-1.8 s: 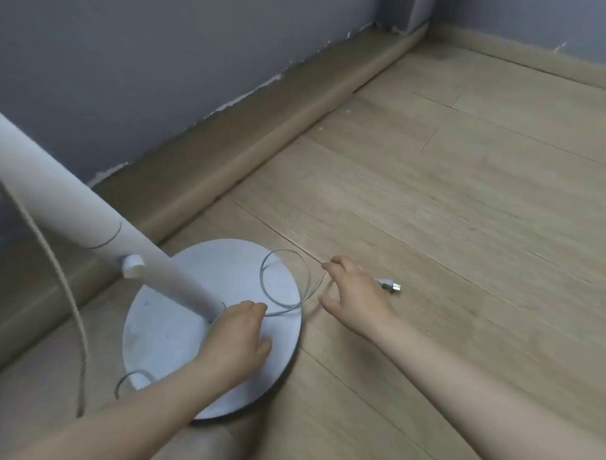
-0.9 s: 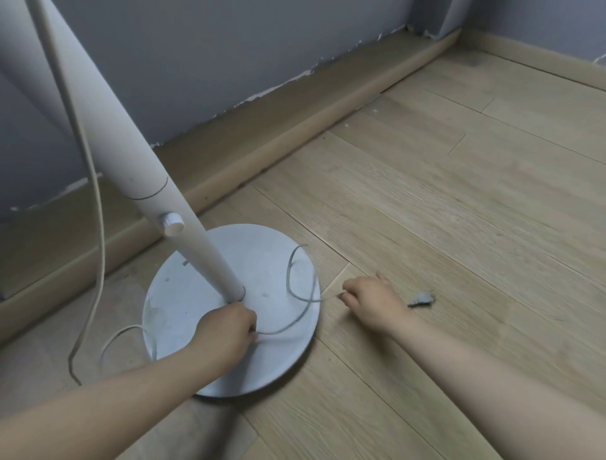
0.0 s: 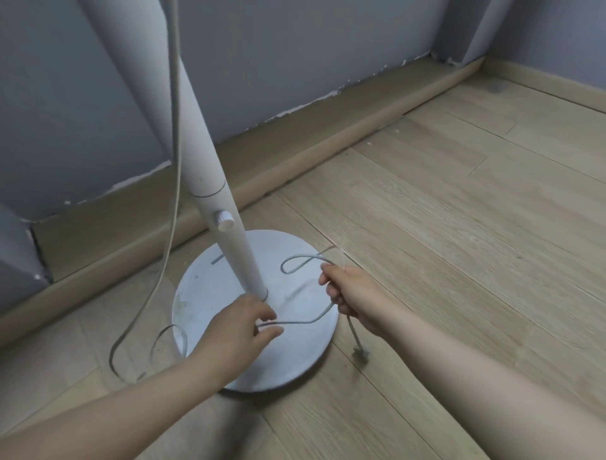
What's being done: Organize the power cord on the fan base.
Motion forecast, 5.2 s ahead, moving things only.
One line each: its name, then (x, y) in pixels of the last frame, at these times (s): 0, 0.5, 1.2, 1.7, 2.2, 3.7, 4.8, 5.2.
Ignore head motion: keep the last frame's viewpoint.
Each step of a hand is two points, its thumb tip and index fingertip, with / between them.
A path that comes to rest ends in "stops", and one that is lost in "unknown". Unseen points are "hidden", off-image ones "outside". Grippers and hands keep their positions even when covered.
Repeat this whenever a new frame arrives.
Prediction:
white pedestal fan: (235, 248) (235, 248) (235, 248) (244, 250) (247, 251) (247, 218) hidden hidden
white power cord with plug: (298, 322) (262, 286) (258, 303) (254, 303) (254, 303) (255, 285) outside hidden
left hand: (281, 320)/(278, 315) (200, 308)/(192, 305) (180, 309)/(165, 301) (206, 322)/(190, 325) (206, 318)/(195, 322) (180, 285)/(194, 313) outside/(61, 40) unknown
right hand: (322, 264)/(321, 281) (321, 229)/(312, 239) (311, 278)/(318, 278) (309, 287)/(321, 287) (308, 289)/(320, 285) (310, 267)/(318, 281) (467, 9)/(468, 75) unknown

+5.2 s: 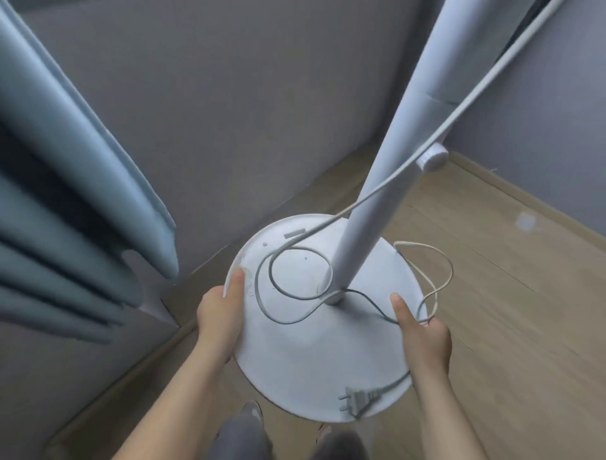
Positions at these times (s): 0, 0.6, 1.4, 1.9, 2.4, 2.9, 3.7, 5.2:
white pedestal fan: (366, 226) outside outside outside outside outside outside hidden
white power cord with plug: (327, 295) (585, 277) outside outside outside outside outside hidden
left hand: (238, 265)/(246, 300) (376, 157)/(358, 225) outside outside outside outside outside outside
right hand: (395, 294)/(400, 324) outside outside outside outside unknown

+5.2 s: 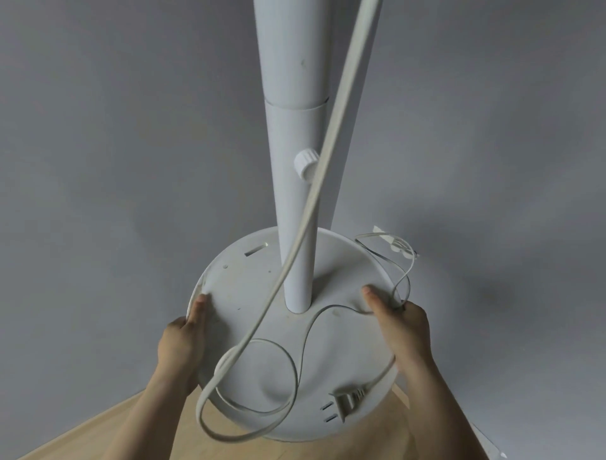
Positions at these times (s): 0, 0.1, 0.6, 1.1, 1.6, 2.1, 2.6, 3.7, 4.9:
white pedestal fan: (296, 232) (304, 216) (308, 186) (322, 175) (327, 180) (331, 181) (336, 186) (291, 248) (281, 335)
white power cord with plug: (299, 365) (307, 328) (321, 253) (374, 214) (389, 213) (408, 203) (413, 195) (333, 258) (309, 352)
left hand: (204, 290)/(209, 330) (216, 269)/(221, 307) (242, 223)/(243, 261) (275, 220)/(281, 242) (279, 229)/(288, 251) (300, 228)/(305, 250) (329, 232)/(330, 253) (274, 295)/(287, 305) (269, 376)/(279, 384)
right hand: (365, 285)/(374, 311) (371, 263)/(378, 289) (360, 219)/(366, 241) (366, 196)/(369, 211) (361, 203)/(368, 218) (358, 198)/(368, 210) (359, 199)/(365, 210) (311, 254)/(319, 261) (297, 338)/(302, 337)

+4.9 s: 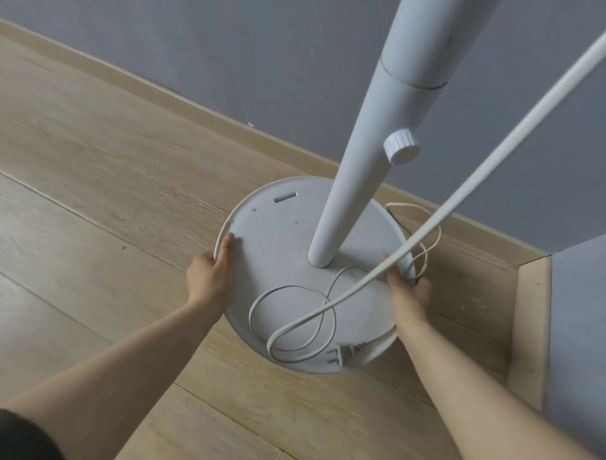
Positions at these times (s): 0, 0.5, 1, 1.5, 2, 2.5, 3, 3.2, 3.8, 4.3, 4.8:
white pedestal fan: (349, 199) (326, 212) (327, 209) (311, 217) (311, 217) (307, 216) (317, 216) (328, 219) (339, 228) (365, 244) (359, 246)
white power cord with plug: (327, 304) (302, 295) (300, 289) (290, 294) stops
left hand: (227, 231)/(223, 270) (225, 242)/(226, 273) (230, 240)/(230, 266) (241, 254)/(227, 259) (266, 291)/(230, 242) (272, 310)/(246, 247) (279, 319)/(257, 251) (275, 345)/(267, 257) (285, 350)/(274, 261) (306, 365)/(295, 271) (311, 366)/(298, 274)
right hand: (382, 255)/(395, 270) (356, 258)/(362, 276) (355, 255)/(365, 270) (352, 255)/(379, 264) (309, 272)/(331, 246) (303, 287)/(328, 251) (315, 287)/(338, 251) (323, 289)/(344, 253) (333, 296)/(355, 260) (354, 311)/(377, 273) (373, 315)/(394, 280)

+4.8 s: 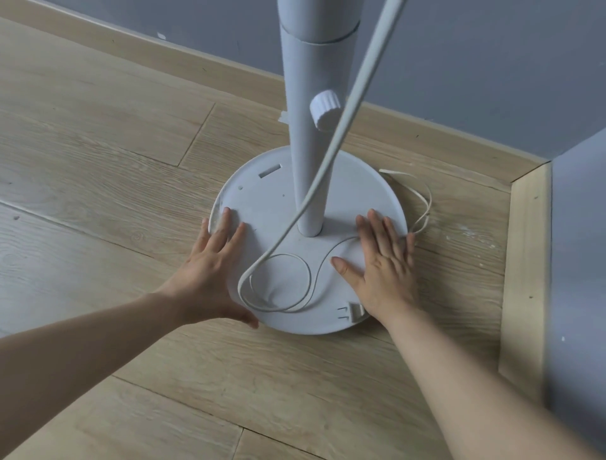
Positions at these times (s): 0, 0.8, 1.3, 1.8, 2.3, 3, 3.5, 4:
white pedestal fan: (312, 173) (320, 176) (378, 165) (362, 169) (359, 168) (358, 173) stops
white power cord with plug: (311, 275) (311, 275) (311, 275) (311, 275) (311, 275) (311, 275) (356, 230) (356, 251)
left hand: (258, 330)/(242, 222) (267, 326)/(261, 226) (291, 300)/(292, 189) (297, 297)/(290, 188) (303, 290)/(288, 187) (297, 297)/(287, 188) (296, 300)/(272, 190) (289, 294)/(275, 200)
right hand: (338, 258)/(363, 213) (320, 240)/(348, 198) (353, 236)/(382, 203) (351, 235)/(382, 201) (350, 236)/(381, 202) (442, 217)/(483, 213) (424, 140)/(401, 157) (409, 222)/(428, 245)

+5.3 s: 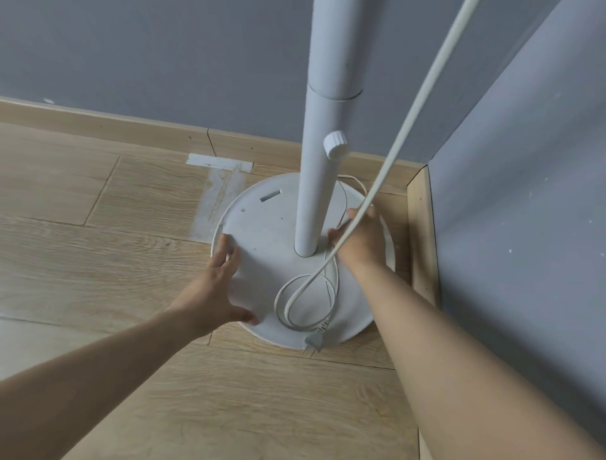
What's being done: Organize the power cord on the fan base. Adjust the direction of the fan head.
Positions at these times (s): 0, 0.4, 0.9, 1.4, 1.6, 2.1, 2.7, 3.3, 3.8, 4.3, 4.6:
white pedestal fan: (315, 197) (312, 200) (331, 185) (343, 187) (343, 189) (342, 189) outside stops
white power cord with plug: (329, 280) (381, 299) stops
left hand: (260, 319)/(240, 238) (259, 318)/(239, 237) (272, 304)/(256, 227) (284, 303)/(268, 226) (284, 302)/(269, 226) (282, 303)/(266, 227) (271, 291)/(257, 257) unknown
right hand: (331, 230)/(344, 224) (321, 260)/(343, 225) (331, 255)/(363, 216) (350, 252)/(380, 217) (352, 253)/(381, 218) (350, 253)/(380, 219) (384, 261)/(390, 244) unknown

